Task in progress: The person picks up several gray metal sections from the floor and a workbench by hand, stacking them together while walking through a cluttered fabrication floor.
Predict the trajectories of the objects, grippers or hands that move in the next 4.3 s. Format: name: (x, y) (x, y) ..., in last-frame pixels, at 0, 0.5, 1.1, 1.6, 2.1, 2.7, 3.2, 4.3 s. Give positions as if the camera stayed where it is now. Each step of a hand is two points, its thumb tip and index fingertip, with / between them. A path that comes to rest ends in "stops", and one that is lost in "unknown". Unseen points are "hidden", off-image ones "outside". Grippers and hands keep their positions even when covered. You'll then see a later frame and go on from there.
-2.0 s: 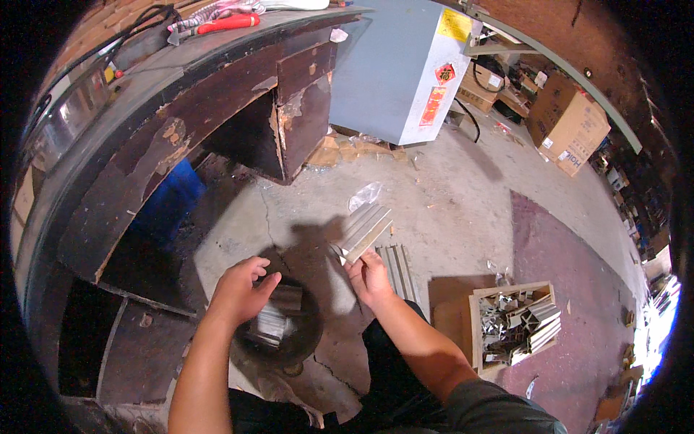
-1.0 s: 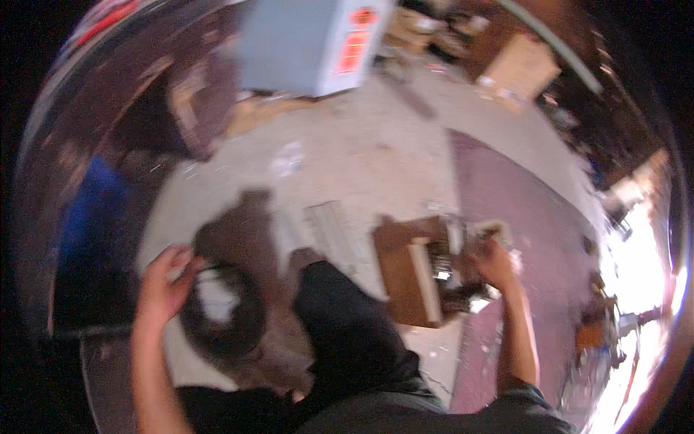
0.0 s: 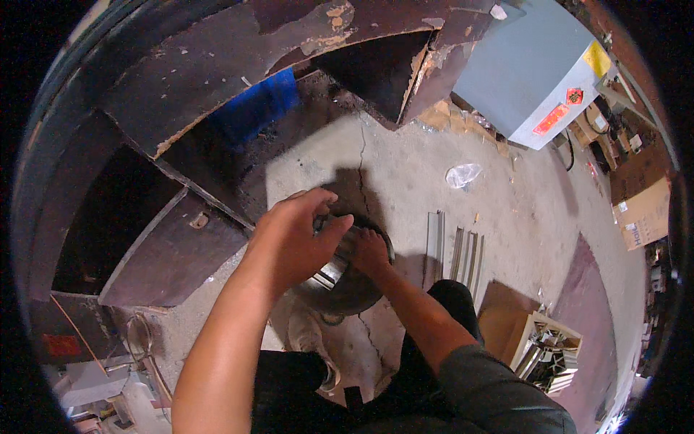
gray hollow metal section: (347, 241) (385, 215) (467, 200) (561, 273) (556, 344) (552, 351) stops
short ribbed gray metal section: (329, 271) (329, 271) (329, 271) (329, 271) (329, 271) (329, 271) (320, 268) (511, 212)
left hand: (343, 221)/(330, 199) (359, 207)/(345, 188) (377, 206)/(367, 189) (367, 201)/(364, 192) (368, 195)/(367, 190) (384, 199)/(373, 185) (330, 229)/(315, 208) (368, 199)/(355, 185)
right hand: (352, 252)/(358, 235) (398, 218)/(377, 219) (467, 216)/(451, 209) (555, 289)/(543, 274) (546, 362)/(548, 370) (446, 291)/(456, 279) (322, 287)/(325, 252) (521, 228)/(503, 217)

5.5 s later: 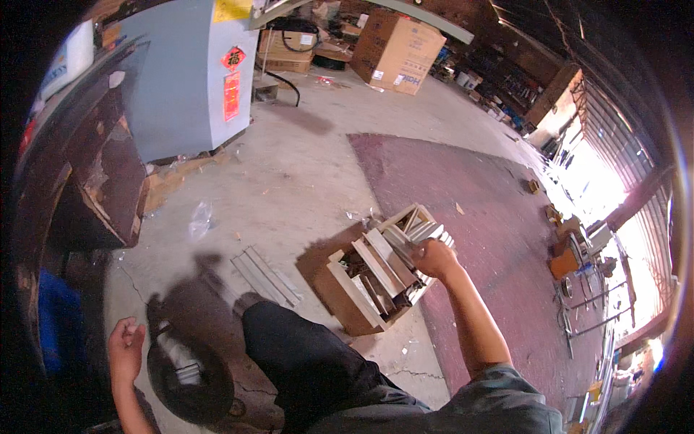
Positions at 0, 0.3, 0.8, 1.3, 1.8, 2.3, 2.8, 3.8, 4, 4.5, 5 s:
short grooved gray metal section: (189, 374) (189, 374) (184, 383) (187, 368) (136, 315) (224, 245) (398, 252) stops
wide long ribbed metal section: (268, 277) (268, 277) (268, 277) (268, 277) (268, 277) (268, 277) (268, 277) (257, 275) (257, 274) (255, 275) (217, 278)
left hand: (140, 328)/(134, 322) (138, 339)/(129, 333) (112, 380)/(104, 375) (119, 370)/(110, 365) (111, 347)/(106, 349) (122, 339)/(117, 335) (142, 327)/(133, 319) (151, 393)/(142, 386) (151, 397)/(143, 389) (151, 392)/(141, 381) (146, 385)/(132, 373)
right hand: (411, 254)/(418, 246) (286, 292)/(286, 271) (198, 385)/(184, 374) (190, 380)/(195, 366) (135, 307)/(134, 323) (235, 252)/(221, 259) (415, 276)/(426, 254) (265, 307)/(272, 287) (264, 305)/(272, 290) (254, 268)/(256, 276) (214, 270)/(218, 277)

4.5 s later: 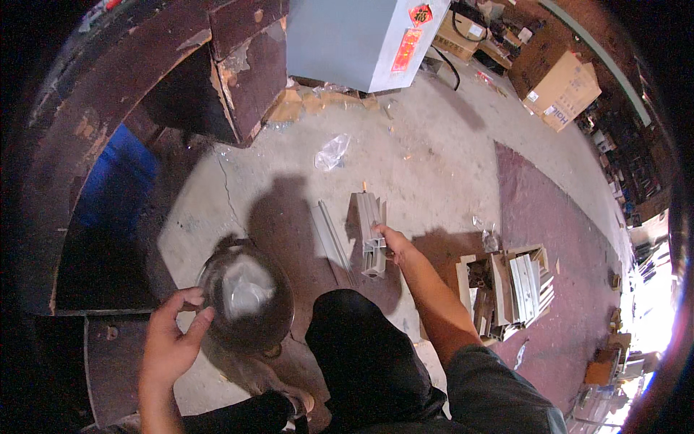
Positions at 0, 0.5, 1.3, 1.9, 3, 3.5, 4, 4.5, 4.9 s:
wide long ribbed metal section: (370, 233) (336, 219) (251, 299) (177, 262) stops
narrow long gray metal section: (331, 239) (331, 239) (331, 239) (333, 230) hidden (197, 253) stops
dark round metal pot: (245, 297) (245, 297) (245, 297) (245, 297) (239, 295) (185, 268) stops
left hand: (208, 314)/(201, 296) (207, 307)/(196, 285) (211, 297)/(198, 279) (183, 293)/(174, 277) (241, 301)/(228, 282) (272, 302)/(254, 278) (300, 230)/(281, 208) (319, 279)/(314, 266) (300, 376)/(348, 371)
right hand: (376, 227)/(372, 235) (344, 212)/(340, 220) (245, 317)/(242, 288) (336, 246)/(351, 237) (271, 293)/(272, 282) (225, 274)/(221, 267) (290, 232)/(273, 230) (323, 279)/(304, 277) (329, 419)/(332, 381)

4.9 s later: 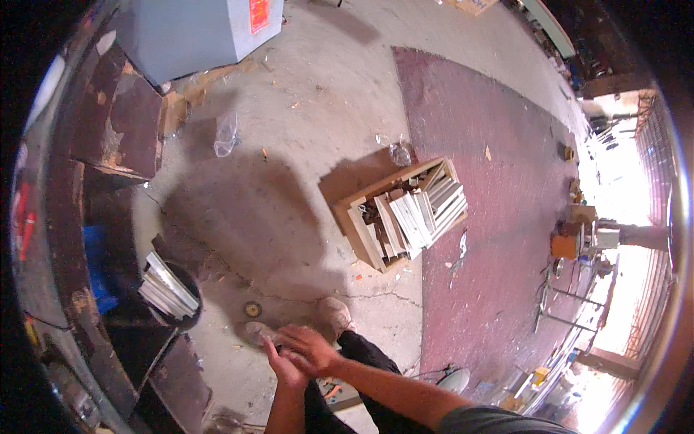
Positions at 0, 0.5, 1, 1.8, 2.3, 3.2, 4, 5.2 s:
left hand: (265, 339)/(291, 322) (244, 398)/(234, 389) (235, 290)/(222, 265) (474, 309)/(463, 295) (537, 286)/(534, 279) (501, 362)/(499, 361) (473, 411)/(474, 404) outside
right hand: (294, 355)/(286, 331) (450, 387)/(454, 380) outside outside outside outside outside outside

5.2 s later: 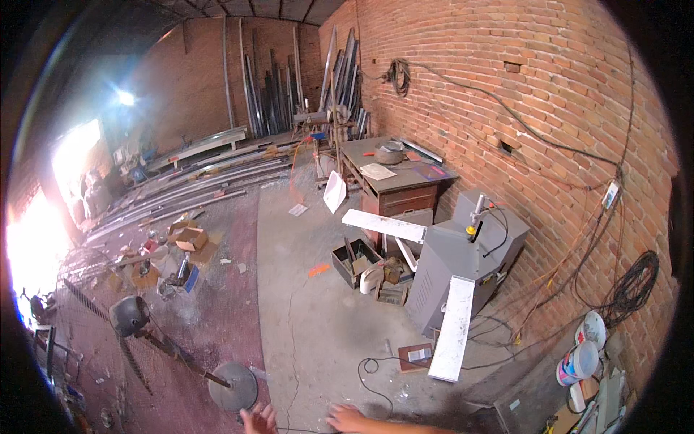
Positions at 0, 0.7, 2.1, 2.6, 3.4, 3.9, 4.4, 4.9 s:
left hand: (247, 411)/(265, 406) outside (247, 400)/(244, 404) (229, 318)/(226, 324) (239, 267)/(240, 273) (242, 209)/(240, 214) (289, 184)/(289, 185) (341, 155)/(343, 156)
right hand: (331, 422)/(332, 417) (371, 428)/(373, 429) (335, 327)/(337, 326) (319, 287)/(322, 289) (316, 219)/(320, 222) (313, 237)/(317, 241) (328, 224)/(330, 225) (334, 231)/(338, 233)

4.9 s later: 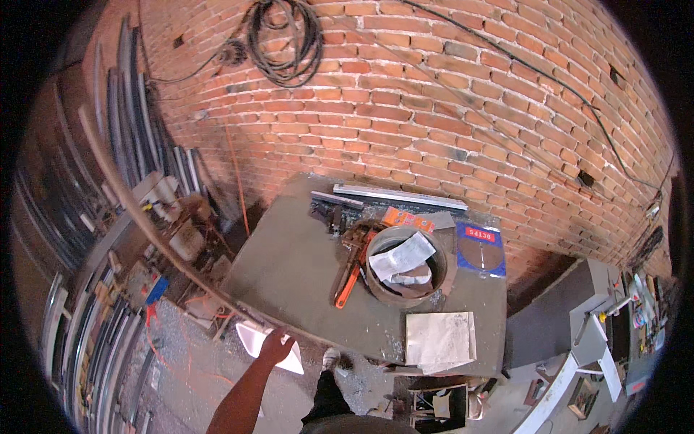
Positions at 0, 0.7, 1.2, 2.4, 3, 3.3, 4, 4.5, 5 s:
short black metal section: (329, 217) (329, 222) (321, 227) (316, 236) (308, 238) (340, 264) outside outside hidden
long black and silver metal section: (337, 202) (337, 202) (332, 203) (441, 214) outside outside outside outside outside
left hand: (297, 337)/(290, 328) (343, 228)/(323, 218) (321, 231)/(313, 224) (319, 237)/(311, 235) (316, 237)/(308, 232) (347, 265)/(338, 245) outside outside unknown
right hand: outside/(443, 431) (446, 306)/(452, 297) (357, 219)/(361, 208) (443, 258)/(457, 262) outside outside outside outside outside

